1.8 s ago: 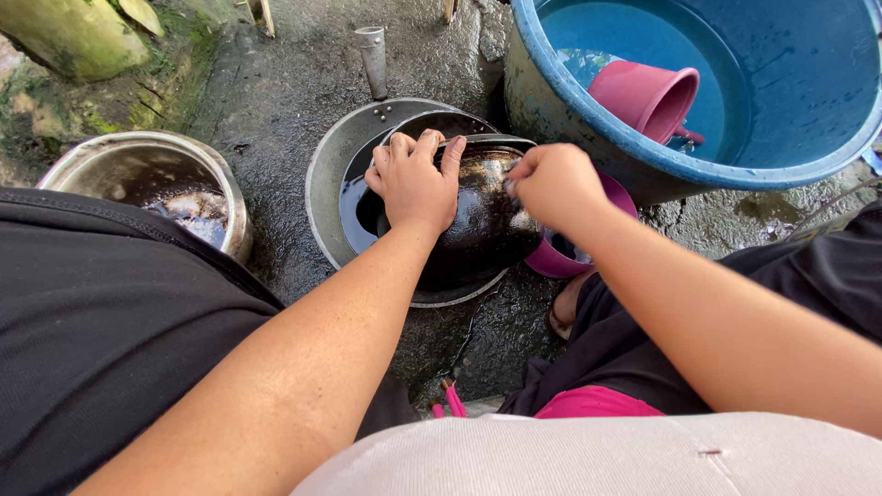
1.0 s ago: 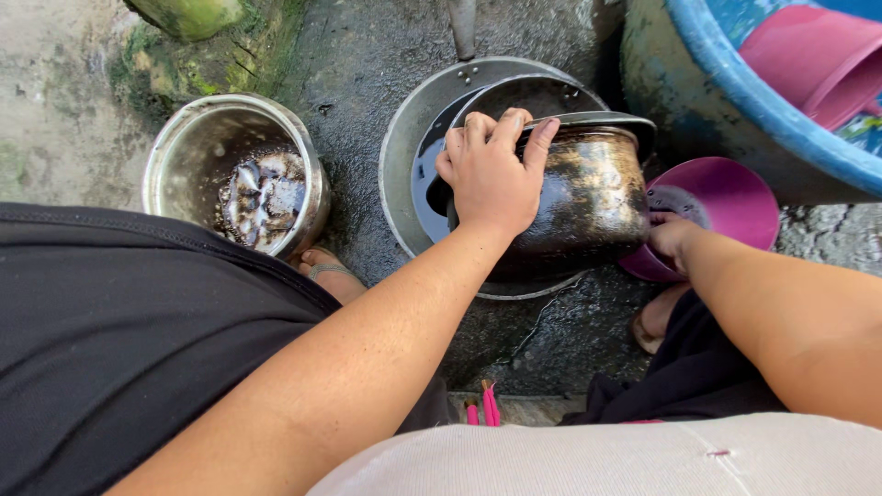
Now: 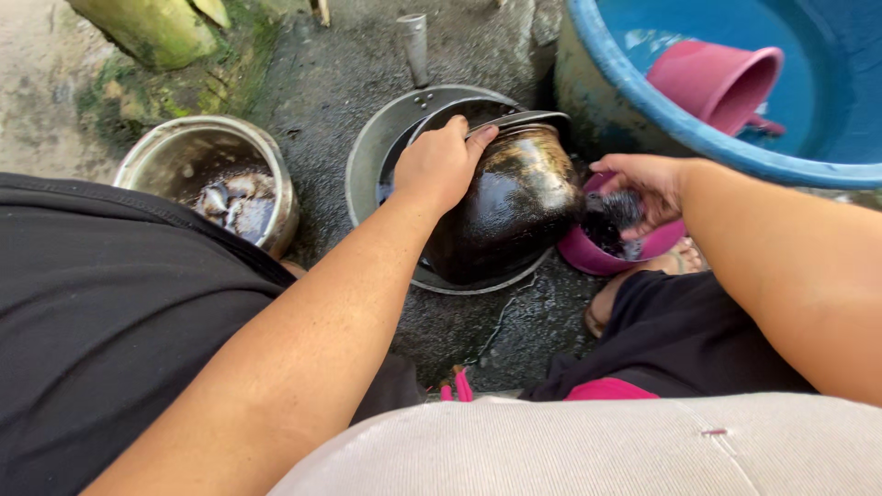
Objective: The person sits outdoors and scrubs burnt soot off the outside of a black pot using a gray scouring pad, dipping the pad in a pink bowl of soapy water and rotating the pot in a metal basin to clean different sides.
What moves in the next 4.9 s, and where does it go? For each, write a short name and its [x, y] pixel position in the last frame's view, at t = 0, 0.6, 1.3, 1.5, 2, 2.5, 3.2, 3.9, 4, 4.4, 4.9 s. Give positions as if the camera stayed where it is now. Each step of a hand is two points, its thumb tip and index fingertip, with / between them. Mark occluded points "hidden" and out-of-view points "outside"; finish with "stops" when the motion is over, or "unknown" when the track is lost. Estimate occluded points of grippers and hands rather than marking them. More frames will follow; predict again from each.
gray scouring pad: [620, 209] [522, 142] [528, 143] [535, 142] [545, 157] [558, 125] [545, 137] [551, 133] [549, 128] [553, 121] [581, 121]
left hand: [496, 125]/[463, 141] [506, 123]/[483, 148] [519, 129]/[511, 153] [520, 128]/[516, 151] [526, 135]/[517, 157] [520, 137]/[507, 164] [520, 141]/[511, 167] [522, 142]/[512, 166] [521, 140]/[510, 163] [519, 141]/[507, 167] [507, 133]/[496, 156]
right hand: [580, 168]/[582, 201] [526, 162]/[539, 137] [535, 152]/[531, 101] [525, 155]/[545, 108] [543, 156]/[546, 121] [546, 160]/[544, 141] [557, 168]/[548, 151] [545, 152]/[540, 135] [542, 150]/[541, 132] [547, 140]/[547, 127] [570, 138]/[596, 100]

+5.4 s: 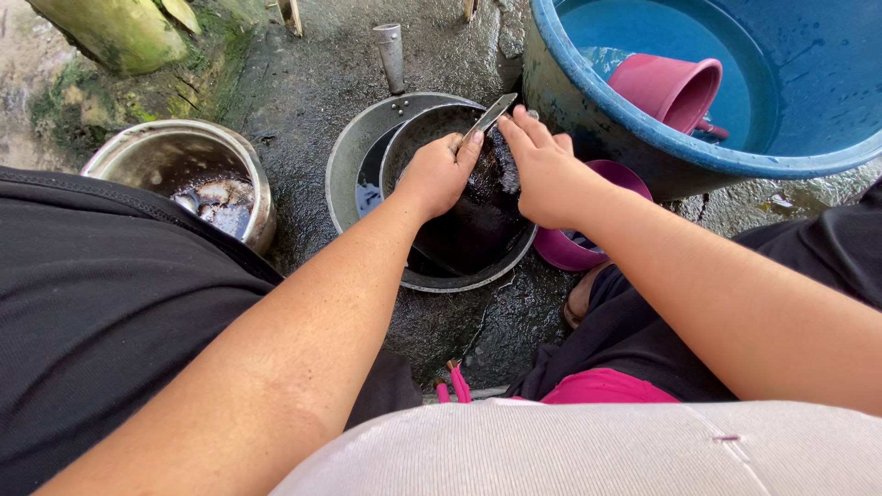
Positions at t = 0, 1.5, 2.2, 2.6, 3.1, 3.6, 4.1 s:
right hand: [531, 191]/[499, 114] [494, 160]/[502, 135] [492, 160]/[502, 122] [511, 166]/[511, 131] [498, 138]/[497, 124] [497, 156]/[504, 142] [502, 139]/[510, 130]

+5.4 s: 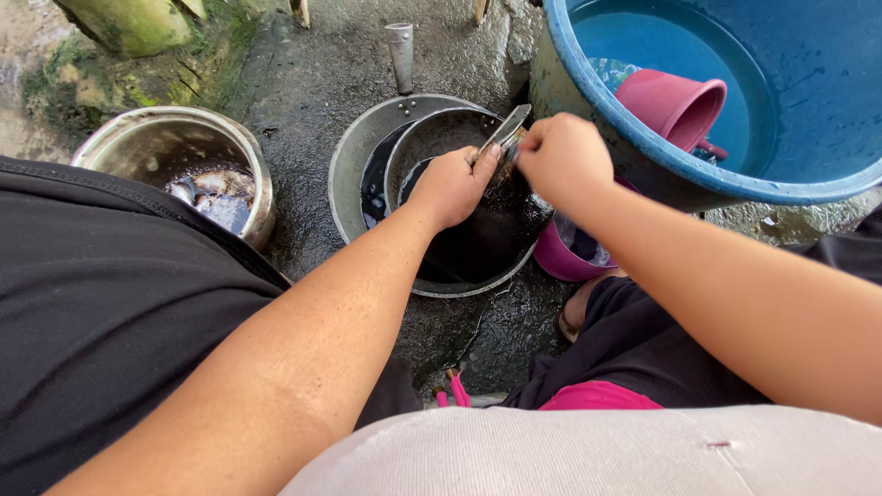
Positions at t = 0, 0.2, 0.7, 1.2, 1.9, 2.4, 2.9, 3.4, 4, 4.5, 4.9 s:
gray scouring pad: [514, 147] [521, 142] [504, 166] [507, 151] [526, 151] [550, 148] [535, 146] [535, 137] [534, 150] [525, 151] [523, 148]
right hand: [521, 152]/[521, 146] [521, 161]/[526, 159] [504, 163]/[511, 155] [508, 150]/[515, 143] [532, 148]/[539, 147] [534, 144]/[532, 136] [530, 140]/[531, 139] [530, 141]/[533, 137] [531, 150]/[534, 146] stops

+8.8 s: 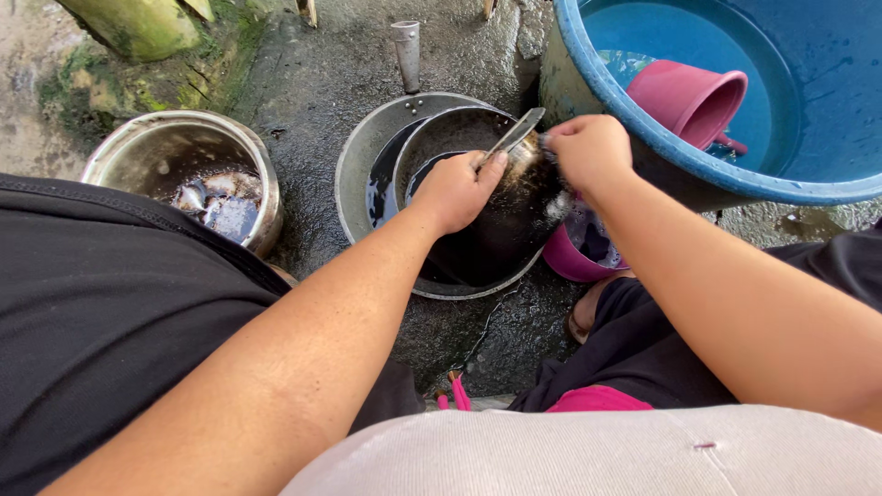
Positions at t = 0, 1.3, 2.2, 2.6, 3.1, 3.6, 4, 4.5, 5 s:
soot-blackened metal pot: [504, 208] [503, 201] [484, 205] [480, 199] [487, 202] [486, 205] stops
gray scouring pad: [547, 145] [591, 230] [592, 220] [593, 216] [549, 154] [546, 136] [543, 133] [523, 140] [524, 150]
left hand: [504, 158]/[495, 172] [495, 157]/[488, 174] [431, 222]/[408, 197] [449, 183]/[431, 184] [485, 177]/[458, 188] [494, 138]/[470, 168] [501, 140]/[478, 171] [498, 139]/[467, 163] [502, 146]/[465, 167]
right hand: [544, 136]/[546, 137] [581, 225]/[598, 229] [552, 245]/[568, 236] [573, 197]/[580, 199] [521, 143]/[554, 113] [518, 143]/[541, 120] [518, 144]/[530, 129] [510, 143]/[530, 122] [511, 148]/[526, 138]

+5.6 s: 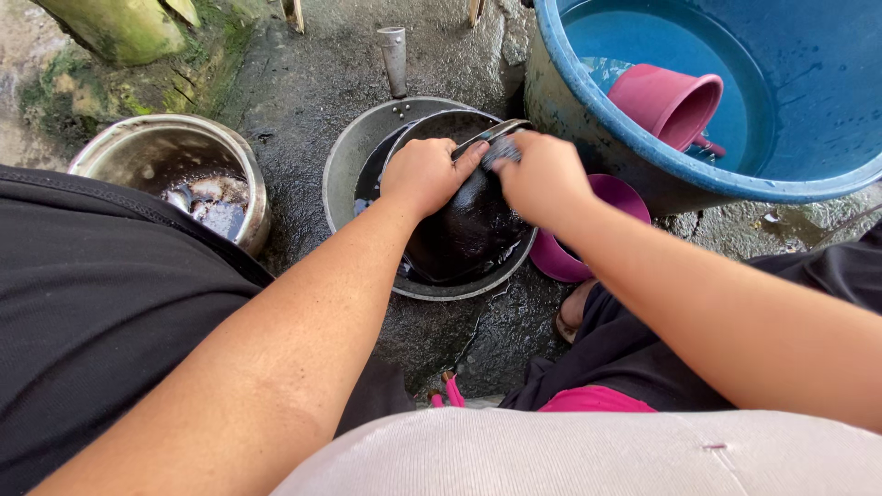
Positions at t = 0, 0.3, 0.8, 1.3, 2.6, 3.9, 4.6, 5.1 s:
gray scouring pad: [500, 152] [529, 142] [503, 155] [527, 141] [513, 154] [516, 157] [525, 142] [518, 143]
left hand: [488, 147]/[451, 169] [487, 156]/[453, 177] [488, 152]/[452, 174] [486, 153]/[453, 172] [486, 152]/[452, 174] [490, 157]/[455, 179] [484, 155]/[452, 178] [465, 156]/[444, 179]
right hand: [492, 153]/[506, 141] [509, 151]/[518, 151] [499, 152]/[509, 143] [505, 155]/[523, 152] [507, 151]/[517, 134] [518, 154]/[523, 136] [512, 149]/[523, 142] [505, 152]/[519, 136]

